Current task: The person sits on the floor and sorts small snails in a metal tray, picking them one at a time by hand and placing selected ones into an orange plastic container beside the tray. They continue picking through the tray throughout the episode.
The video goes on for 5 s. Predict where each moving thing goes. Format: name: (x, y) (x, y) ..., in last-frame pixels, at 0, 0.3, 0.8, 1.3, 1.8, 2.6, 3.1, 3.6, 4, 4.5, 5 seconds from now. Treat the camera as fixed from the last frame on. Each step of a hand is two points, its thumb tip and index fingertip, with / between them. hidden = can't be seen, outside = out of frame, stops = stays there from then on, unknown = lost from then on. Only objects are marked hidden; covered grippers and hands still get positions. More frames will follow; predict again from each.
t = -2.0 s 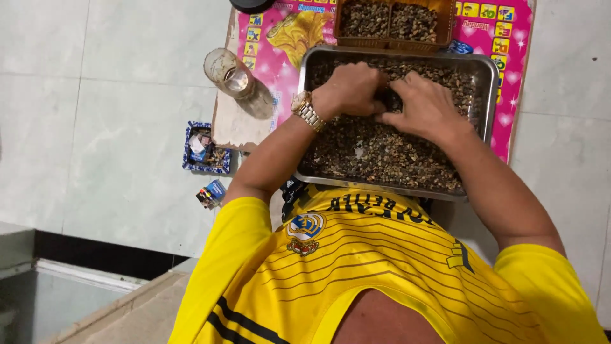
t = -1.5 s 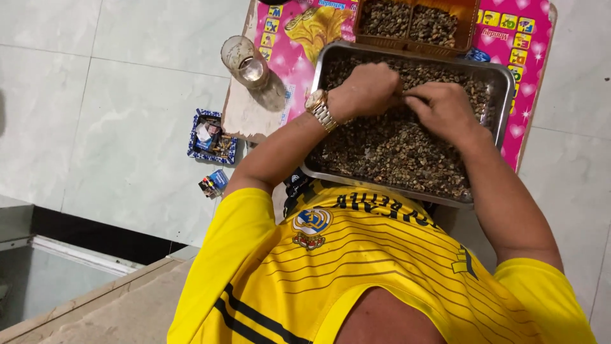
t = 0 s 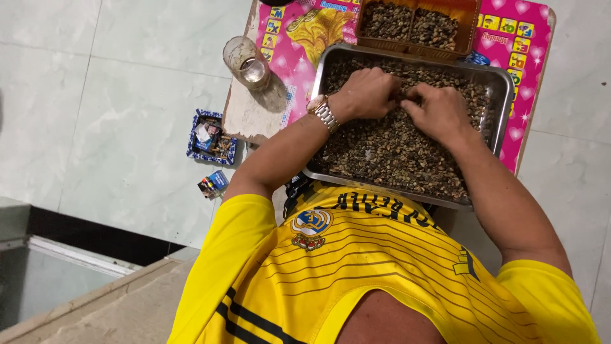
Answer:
left hand: (392, 98)/(391, 98) (392, 99)/(390, 101) (405, 87)/(398, 94) (390, 100)/(394, 103) (397, 89)/(396, 88) (414, 29)/(408, 41) (386, 72)/(386, 67) (375, 156)/(401, 149) (380, 97)/(381, 97) (395, 98)/(393, 96) (400, 78)/(399, 80)
right hand: (410, 105)/(413, 98) (408, 110)/(409, 106) (427, 93)/(422, 87) (407, 111)/(407, 104) (412, 105)/(411, 103) (396, 110)/(399, 113) (394, 124)/(402, 114) (402, 114)/(405, 110) (419, 95)/(422, 96) (423, 86)/(422, 94) (407, 115)/(411, 102)

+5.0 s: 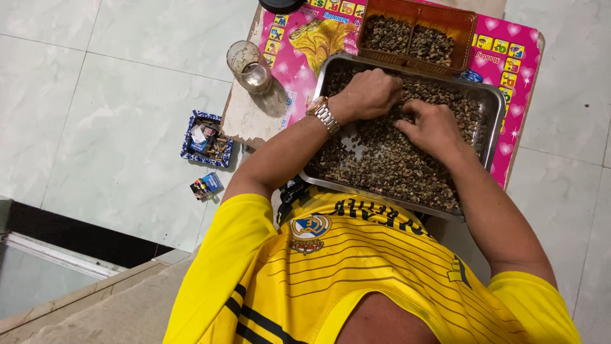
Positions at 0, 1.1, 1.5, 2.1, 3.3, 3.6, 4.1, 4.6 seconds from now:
left hand: (398, 92)/(397, 93) (395, 117)/(395, 114) (408, 96)/(401, 96) (417, 33)/(413, 44) (352, 177)/(368, 156) (377, 143)/(389, 141) (395, 89)/(394, 90) (396, 87)/(398, 92)
right hand: (403, 127)/(407, 116) (414, 112)/(414, 106) (406, 125)/(409, 122) (420, 102)/(419, 113) (404, 194)/(422, 157) (403, 154)/(401, 141) (416, 106)/(413, 106) (430, 93)/(423, 89)

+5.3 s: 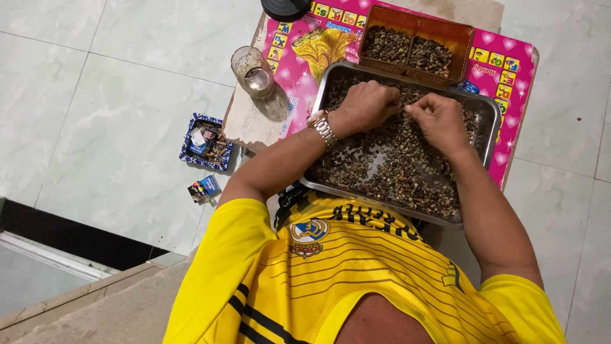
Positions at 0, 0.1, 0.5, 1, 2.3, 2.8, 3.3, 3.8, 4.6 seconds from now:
left hand: (395, 106)/(391, 106) (397, 100)/(392, 103) (396, 104)/(391, 109) (389, 116)/(388, 114) (400, 90)/(389, 103) (384, 119)/(385, 119) (397, 93)/(391, 103) (416, 10)/(404, 43) (394, 85)/(382, 86)
right hand: (410, 108)/(415, 113) (418, 100)/(421, 113) (411, 114)/(414, 110) (410, 116)/(409, 117) (426, 103)/(425, 103) (404, 130)/(403, 125) (414, 107)/(412, 116) (407, 104)/(420, 122) (421, 95)/(426, 87)

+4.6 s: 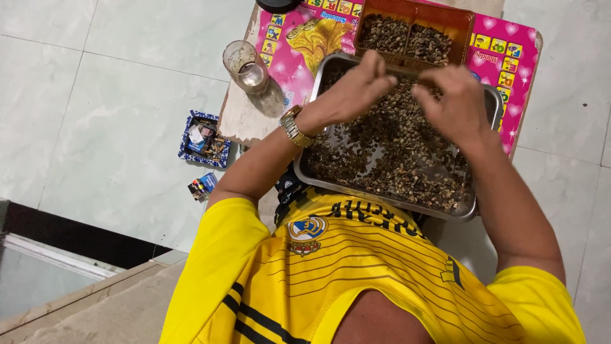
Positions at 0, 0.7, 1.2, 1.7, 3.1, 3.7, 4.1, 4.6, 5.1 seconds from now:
left hand: (392, 79)/(379, 80) (381, 121)/(379, 120) (392, 90)/(388, 99) (382, 114)/(379, 112) (379, 122)/(378, 121) (382, 133)/(380, 130) (378, 136)/(375, 133) (374, 120)/(372, 118) (389, 109)/(383, 116)
right hand: (420, 88)/(425, 80) (403, 125)/(404, 122) (411, 103)/(409, 112) (421, 95)/(420, 102) (403, 130)/(404, 123) (421, 104)/(411, 111) (414, 112)/(413, 112) (405, 121)/(408, 121) (432, 94)/(426, 106)

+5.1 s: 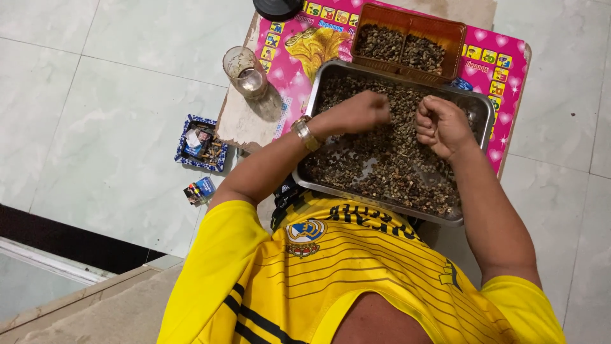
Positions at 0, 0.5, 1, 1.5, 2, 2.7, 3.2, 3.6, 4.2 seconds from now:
left hand: (386, 112)/(381, 119) outside/(403, 24) (395, 89)/(399, 90) (355, 146)/(355, 130) (368, 140)/(370, 137) (392, 97)/(385, 91) (384, 97)/(384, 95) (399, 81)/(391, 82) (392, 87)/(394, 90)
right hand: (428, 98)/(423, 109) (404, 110)/(406, 125) (437, 44)/(438, 61) (413, 150)/(422, 131) (397, 154)/(395, 139) (411, 99)/(407, 89) (426, 92)/(414, 83) (412, 103)/(414, 92) (413, 90)/(416, 93)

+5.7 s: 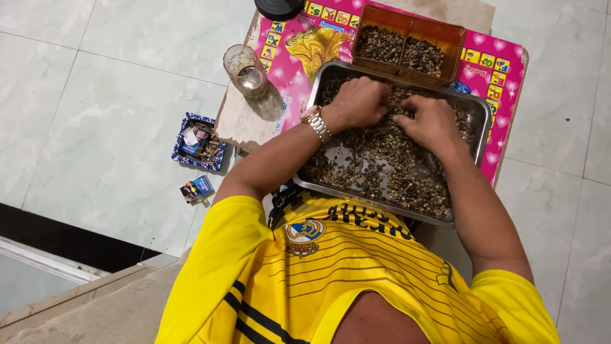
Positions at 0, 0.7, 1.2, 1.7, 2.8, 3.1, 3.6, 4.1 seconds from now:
left hand: (385, 105)/(378, 107) (398, 98)/(399, 99) (386, 98)/(381, 102) (383, 110)/(379, 113) (392, 99)/(384, 101) (398, 79)/(385, 98) (386, 113)/(380, 112) (394, 84)/(389, 94)
right hand: (404, 119)/(406, 110) (413, 99)/(410, 104) (408, 113)/(409, 107) (402, 117)/(402, 114) (411, 110)/(412, 104) (406, 118)/(404, 113) (424, 86)/(423, 100) (408, 117)/(406, 110)

